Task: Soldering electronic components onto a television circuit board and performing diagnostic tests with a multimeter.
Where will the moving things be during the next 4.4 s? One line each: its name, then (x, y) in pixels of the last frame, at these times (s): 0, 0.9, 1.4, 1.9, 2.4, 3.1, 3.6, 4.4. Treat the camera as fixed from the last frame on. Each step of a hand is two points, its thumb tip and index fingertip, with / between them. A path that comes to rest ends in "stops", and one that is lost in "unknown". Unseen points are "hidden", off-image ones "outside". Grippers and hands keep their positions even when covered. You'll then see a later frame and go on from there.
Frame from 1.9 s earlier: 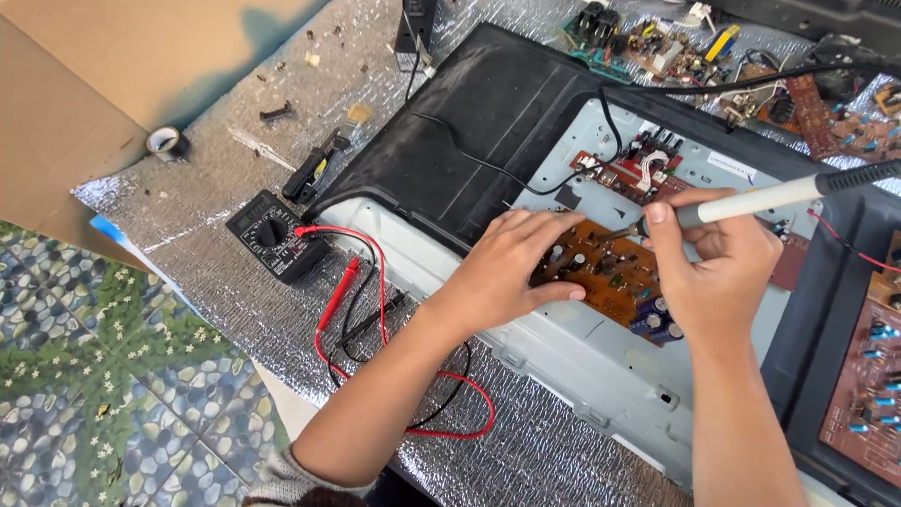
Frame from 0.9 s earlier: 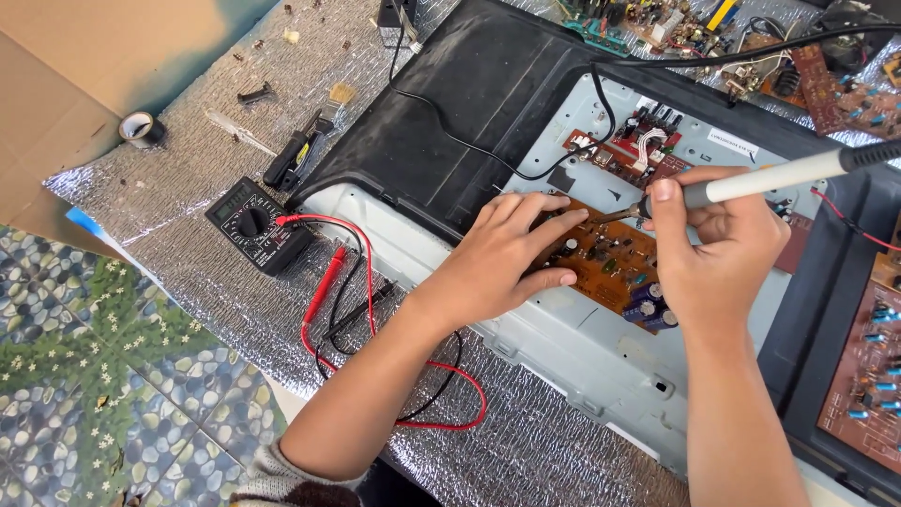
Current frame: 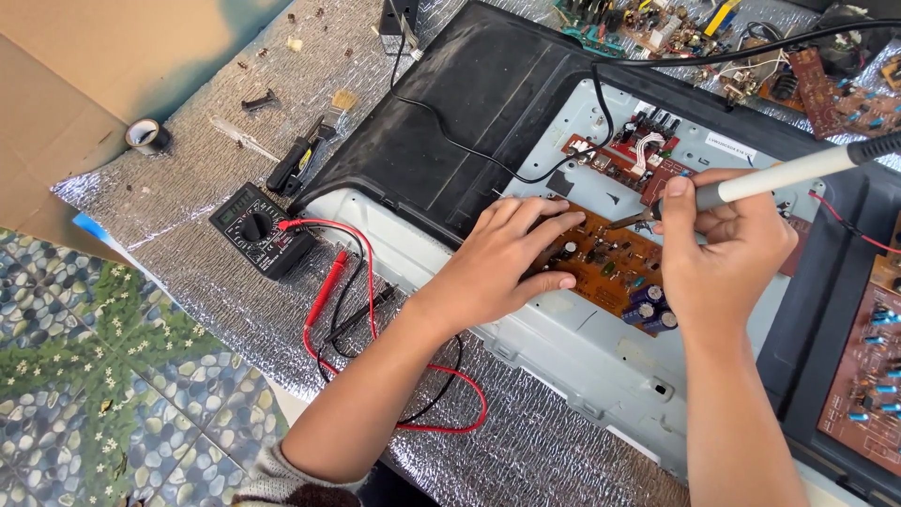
white and grey soldering iron: (757, 182) (778, 184) (762, 209) (752, 207) (772, 216) (756, 222) (755, 226) (715, 209)
left hand: (574, 280)/(581, 218) (576, 283)/(579, 213) (575, 286)/(579, 212) (573, 284)/(577, 214) (573, 285)/(576, 212) (573, 285)/(575, 213) (574, 296)/(577, 215) (557, 286)/(572, 210)
right hand: (681, 175)/(689, 189) (691, 172)/(693, 182) (668, 199)/(678, 213) (668, 199)/(679, 216) (688, 199)/(691, 216) (662, 208)/(676, 217) (653, 214)/(670, 220) (624, 200)/(637, 218)

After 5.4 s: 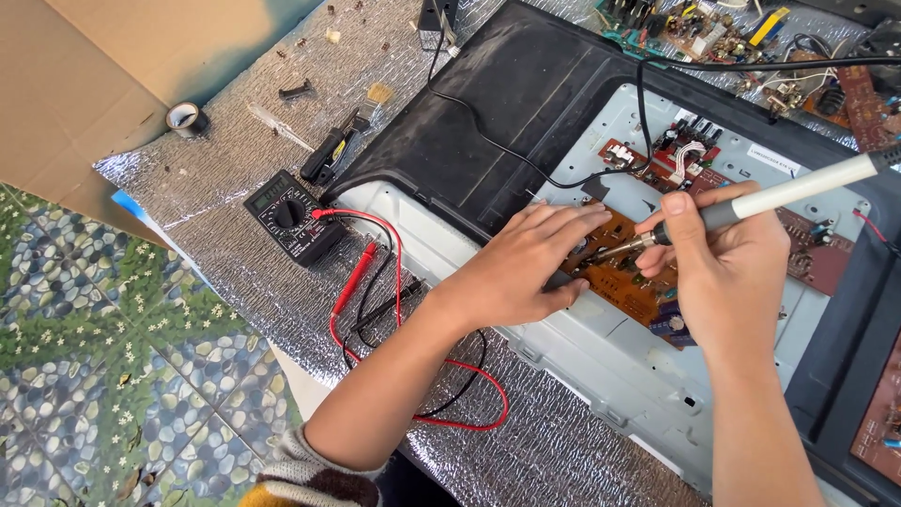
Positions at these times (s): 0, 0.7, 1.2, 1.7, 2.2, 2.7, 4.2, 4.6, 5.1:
white and grey soldering iron: (766, 199) (751, 204) (769, 236) (755, 282) (628, 423) (633, 429) (529, 400) stops
left hand: (585, 288)/(609, 215) (584, 289)/(609, 216) (584, 289)/(608, 217) (588, 292)/(604, 221) (581, 294)/(601, 220) (581, 293)/(603, 219) (566, 271)/(597, 244) (564, 273)/(585, 270) (562, 270)/(585, 272)
right hand: (672, 192)/(679, 212) (649, 206)/(670, 216) (672, 217)/(684, 233) (652, 255)/(662, 256) (574, 352)/(587, 342) (582, 351)/(591, 342) (549, 339)/(541, 334) (545, 344)/(542, 337) (541, 344)/(542, 337)

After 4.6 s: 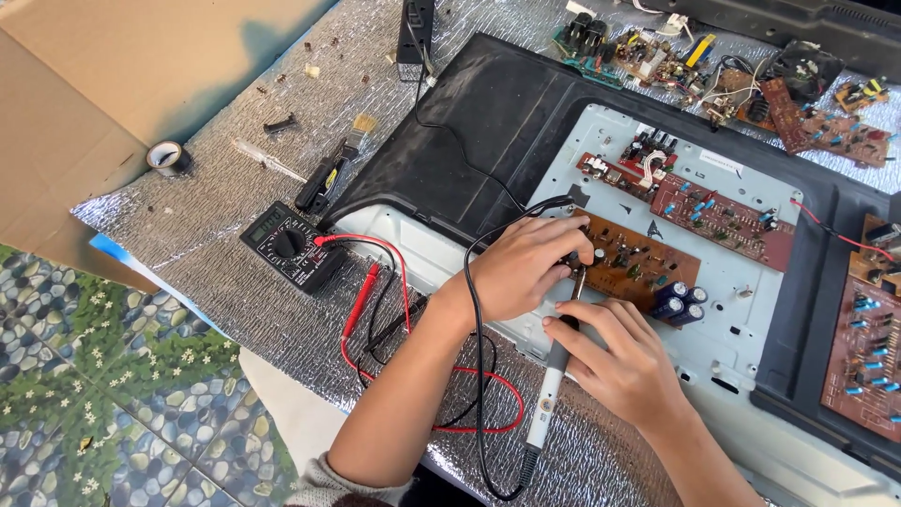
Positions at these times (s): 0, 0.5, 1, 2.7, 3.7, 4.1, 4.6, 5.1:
white and grey soldering iron: (549, 390) (547, 391) (552, 393) (735, 251) (660, 219) (772, 262) (770, 258) (762, 259)
left hand: (563, 270)/(582, 265) (561, 267)/(582, 267) (564, 270)/(581, 268) (574, 250)/(586, 243) (585, 261)/(590, 241) (596, 254)/(606, 239) (617, 246)/(627, 229) (629, 249)/(640, 236)
right hand: (556, 334)/(554, 328) (552, 336)/(554, 328) (555, 342)/(552, 330) (683, 245)/(688, 230) (664, 236)/(653, 223) (687, 250)/(693, 238) stops

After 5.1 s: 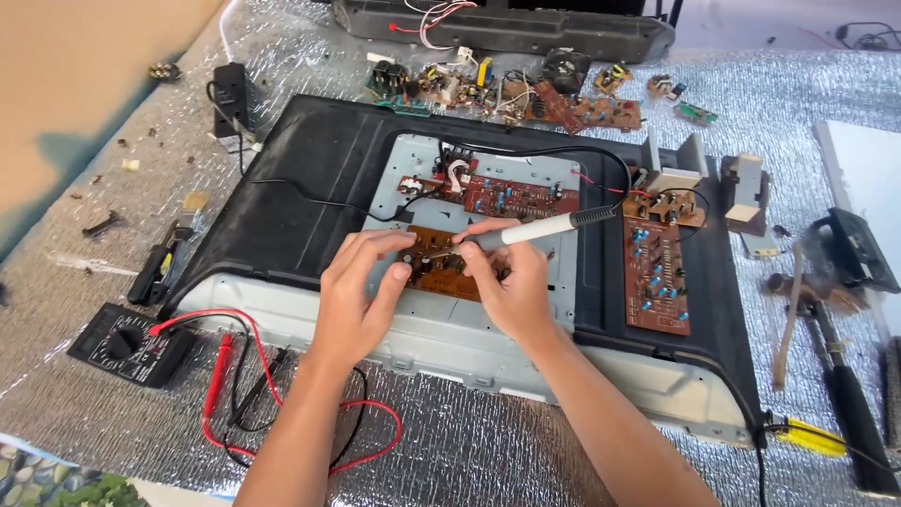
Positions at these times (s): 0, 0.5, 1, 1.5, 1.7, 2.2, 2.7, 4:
left hand: (404, 258)/(416, 244) (401, 268)/(421, 248) (390, 267)/(401, 245) (403, 289)/(416, 245) (397, 307)/(411, 252) (359, 321)/(388, 262) (362, 346)/(406, 274) (284, 302)/(392, 240)

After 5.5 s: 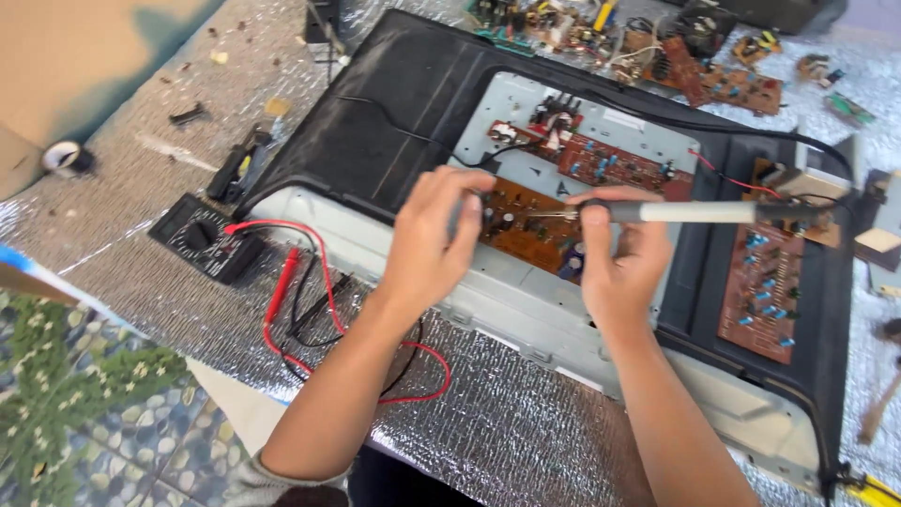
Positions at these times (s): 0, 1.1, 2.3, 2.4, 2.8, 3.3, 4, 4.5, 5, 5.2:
white and grey soldering iron: (673, 211) (644, 223) (656, 211) (648, 208) (649, 207) (670, 203) (748, 181) (749, 180) (709, 184) (734, 187)
left hand: (473, 200)/(496, 185) (485, 212)/(497, 209) (495, 219)/(499, 215) (504, 222)/(503, 212) (506, 225)/(513, 212) stops
right hand: (591, 206)/(589, 198) (561, 215)/(578, 206) (585, 196)/(594, 193) (582, 195)/(589, 191) (575, 195)/(586, 191) (594, 189)/(603, 187) (664, 192)/(666, 193) (670, 196)/(673, 200) (636, 206)/(643, 208) (653, 198)/(661, 197)

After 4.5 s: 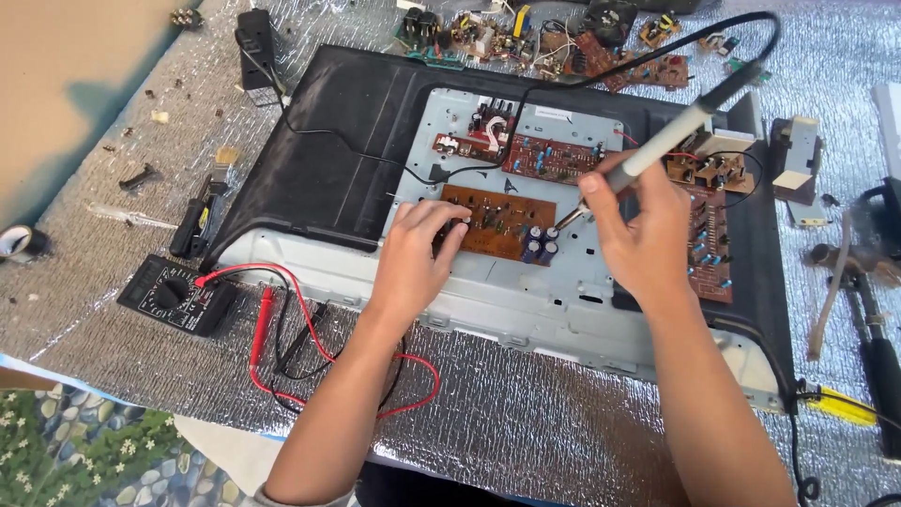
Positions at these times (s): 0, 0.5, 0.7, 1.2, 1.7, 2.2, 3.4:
white and grey soldering iron: (653, 149) (622, 159) (642, 157) (637, 169) (592, 179) (584, 182) (633, 167)
right hand: (593, 175)/(598, 178) (566, 189)/(574, 190) (579, 179)/(586, 177) (564, 181)/(575, 177) (536, 194)/(548, 189) (529, 196)/(541, 194) (570, 179)/(578, 174)

